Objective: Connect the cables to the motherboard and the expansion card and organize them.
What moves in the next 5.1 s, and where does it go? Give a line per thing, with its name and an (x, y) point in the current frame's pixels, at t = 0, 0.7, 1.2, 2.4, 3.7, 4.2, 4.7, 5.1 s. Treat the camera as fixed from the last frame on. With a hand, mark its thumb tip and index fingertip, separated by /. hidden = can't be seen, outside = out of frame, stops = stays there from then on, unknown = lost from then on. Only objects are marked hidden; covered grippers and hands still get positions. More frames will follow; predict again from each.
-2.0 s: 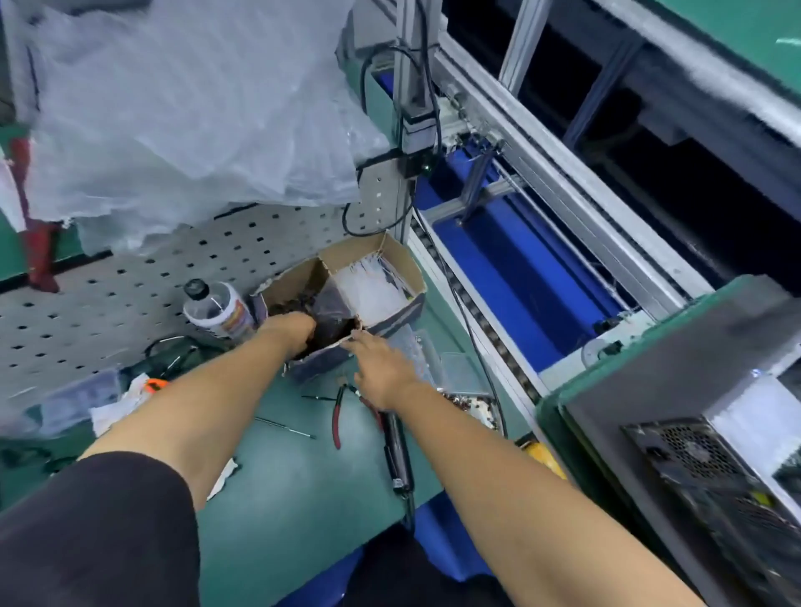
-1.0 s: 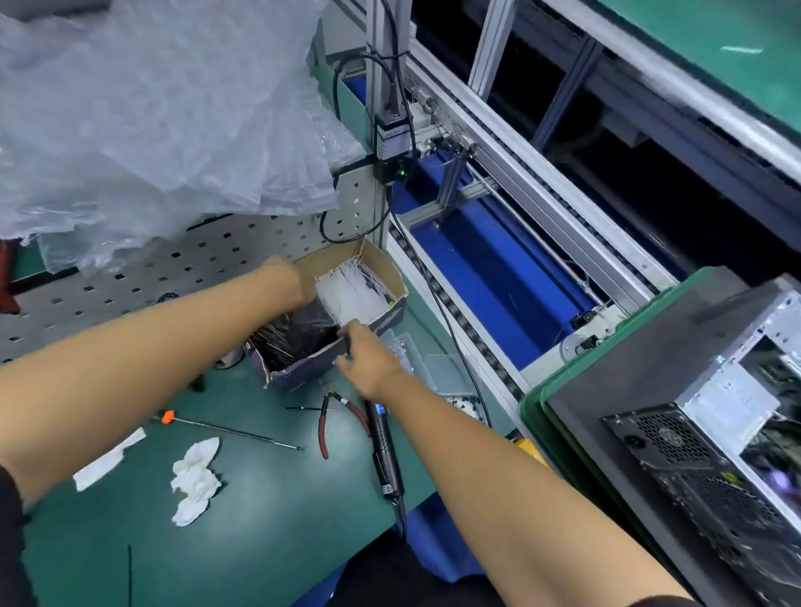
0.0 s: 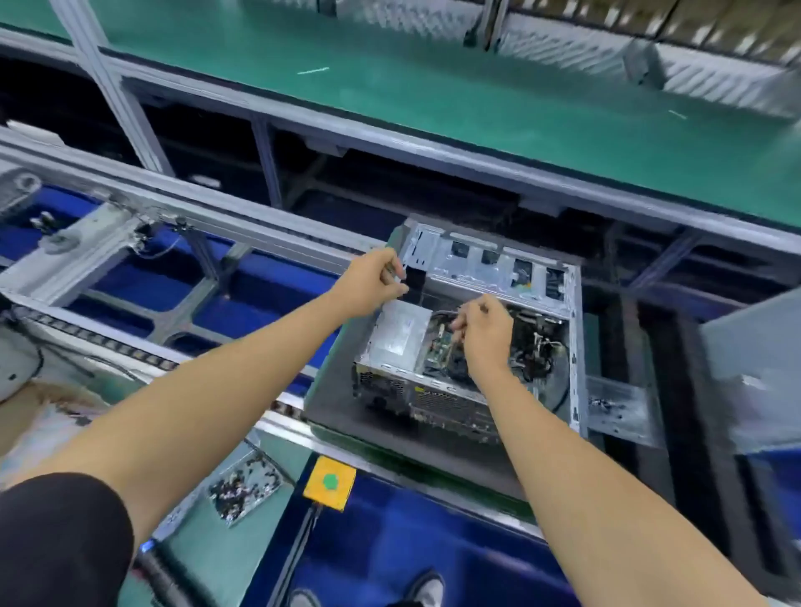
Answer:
black cable tie: (419, 292) (466, 306) hidden (469, 298) hidden hidden (459, 315) (457, 313)
black power cable bundle: (448, 320) (448, 320) (469, 319) (448, 311) (465, 314) (458, 316) (451, 318) (445, 316)
left hand: (400, 291)/(396, 282) (447, 305)/(453, 301) (436, 312)/(439, 306) (467, 303)/(466, 306) (435, 313)/(443, 308) unknown
right hand: (469, 310)/(465, 320) (503, 327)/(496, 333) (501, 331)/(499, 336) (473, 303)/(473, 299) (470, 323)/(473, 327) unknown

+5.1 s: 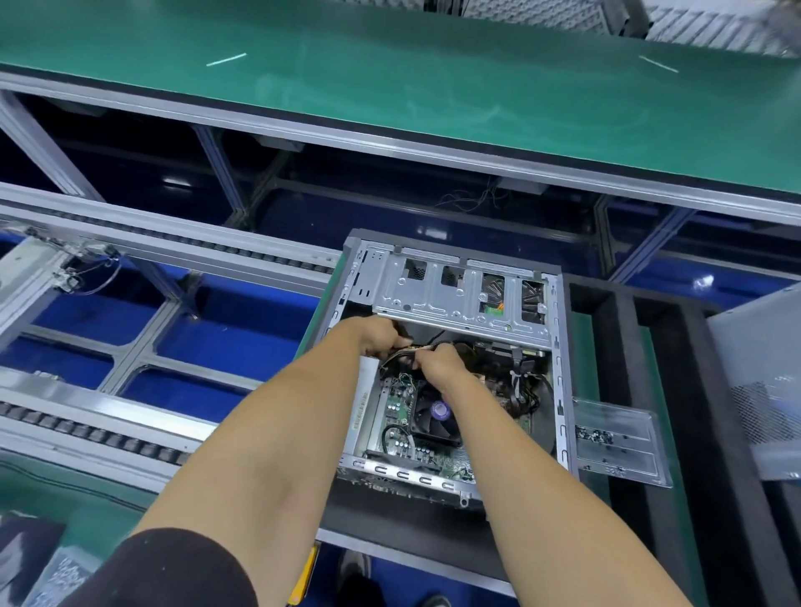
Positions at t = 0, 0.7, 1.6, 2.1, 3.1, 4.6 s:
right hand: (416, 357)/(413, 368) (437, 344)/(424, 350) (417, 347)/(416, 366) (422, 347)/(419, 364) (423, 348)/(417, 364) (429, 349)/(416, 363)

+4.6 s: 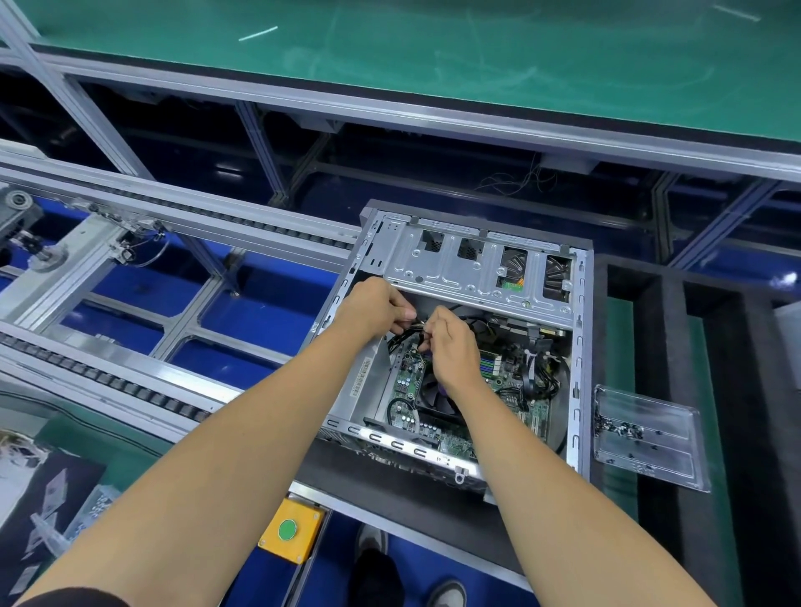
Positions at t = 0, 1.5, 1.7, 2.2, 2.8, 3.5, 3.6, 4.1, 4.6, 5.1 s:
black cable tie: (419, 323) (410, 323) (416, 323) (414, 325) (415, 323) (414, 323) (414, 320) (409, 318) (410, 310) (416, 318)
left hand: (411, 316)/(413, 318) (408, 314)/(408, 332) (410, 316)/(413, 327) (411, 313)/(412, 321) (405, 320)/(404, 325) (407, 323)/(407, 324) (407, 320)/(408, 323) (398, 314)/(404, 321) (407, 312)/(406, 320) (403, 312)/(394, 317)
right hand: (439, 324)/(423, 336) (422, 321)/(424, 340) (430, 318)/(428, 338) (426, 319)/(421, 344) (424, 315)/(431, 336) (422, 316)/(426, 335) (421, 317)/(427, 334) (422, 313)/(423, 334) (414, 313)/(423, 331) (427, 317)/(429, 326)

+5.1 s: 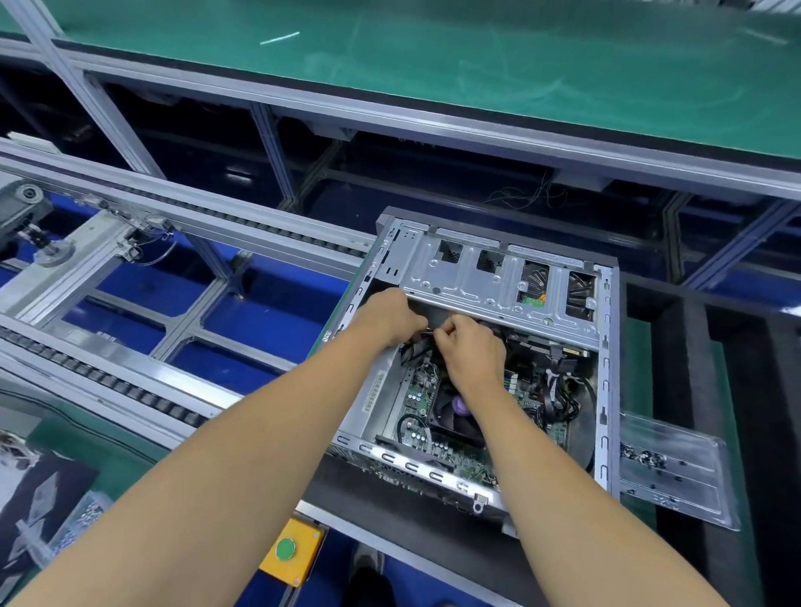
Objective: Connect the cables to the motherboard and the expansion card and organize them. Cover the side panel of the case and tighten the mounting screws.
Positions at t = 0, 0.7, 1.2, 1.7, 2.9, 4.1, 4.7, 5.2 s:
bubble wrap sheet: hidden hidden hidden hidden outside hidden (348, 375) (449, 358)
left hand: (418, 323)/(408, 328) (390, 326)/(380, 302) (396, 311)/(388, 304) (405, 357)/(399, 337) outside outside (456, 350)/(449, 303) (455, 398)/(460, 349)
right hand: (442, 330)/(443, 339) (444, 323)/(447, 342) (446, 349)/(444, 338) (401, 391)/(405, 403) outside outside (470, 319)/(466, 311) (490, 409)/(478, 377)

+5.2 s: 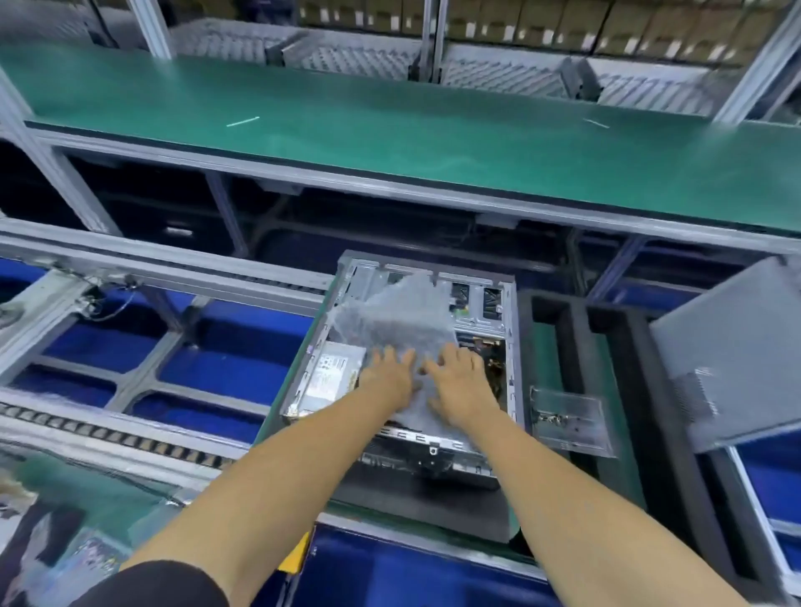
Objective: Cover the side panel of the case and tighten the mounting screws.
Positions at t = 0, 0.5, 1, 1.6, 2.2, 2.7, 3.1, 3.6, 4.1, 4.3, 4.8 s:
gray vented side panel: (733, 357) (733, 357) (733, 357) (733, 357) (733, 357) (794, 347) (771, 338) (769, 318) (758, 287) (704, 276) (380, 316)
bubble wrap sheet: (400, 340) (409, 381) (415, 388) (416, 377) (421, 383) (428, 401) stops
left hand: (410, 388)/(410, 352) (425, 356)/(406, 347) (429, 354)/(401, 329) (461, 388)/(440, 359) (467, 402)/(444, 343) (528, 323)/(514, 316) (691, 318)/(667, 310) (754, 328)/(722, 327) (736, 244)/(708, 251) (601, 234)/(596, 234) (305, 300)/(306, 297)
right hand: (436, 390)/(425, 369) (444, 405)/(440, 366) (444, 378)/(437, 353) (506, 325)/(503, 324) (528, 334)/(528, 328) (753, 335)/outside (797, 350)/outside (782, 332)/(755, 334) (775, 323)/(752, 331) (720, 318)/(707, 330) (521, 323)/(515, 327)

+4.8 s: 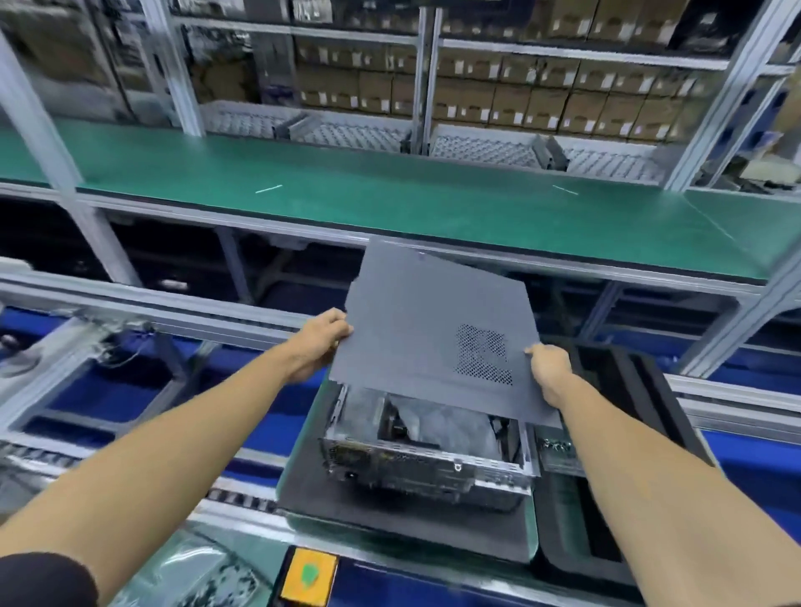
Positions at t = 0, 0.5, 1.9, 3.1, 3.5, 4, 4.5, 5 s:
gray vented side panel: (438, 333) (417, 373) (441, 390) (430, 392) (430, 390) (427, 385) (435, 384) (433, 384)
left hand: (347, 334)/(349, 331) (334, 363)/(328, 382) (398, 462)/(444, 431) (385, 454)/(437, 447) (385, 452)/(433, 438) (413, 465)/(435, 426) (377, 458)/(382, 390) (380, 456)/(383, 392)
right hand: (528, 354)/(523, 358) (498, 381)/(491, 389) (528, 413)/(536, 421) (517, 416)/(534, 421) (501, 419)/(532, 401) (481, 425)/(497, 395) (492, 481)/(490, 413) (492, 473)/(496, 411)

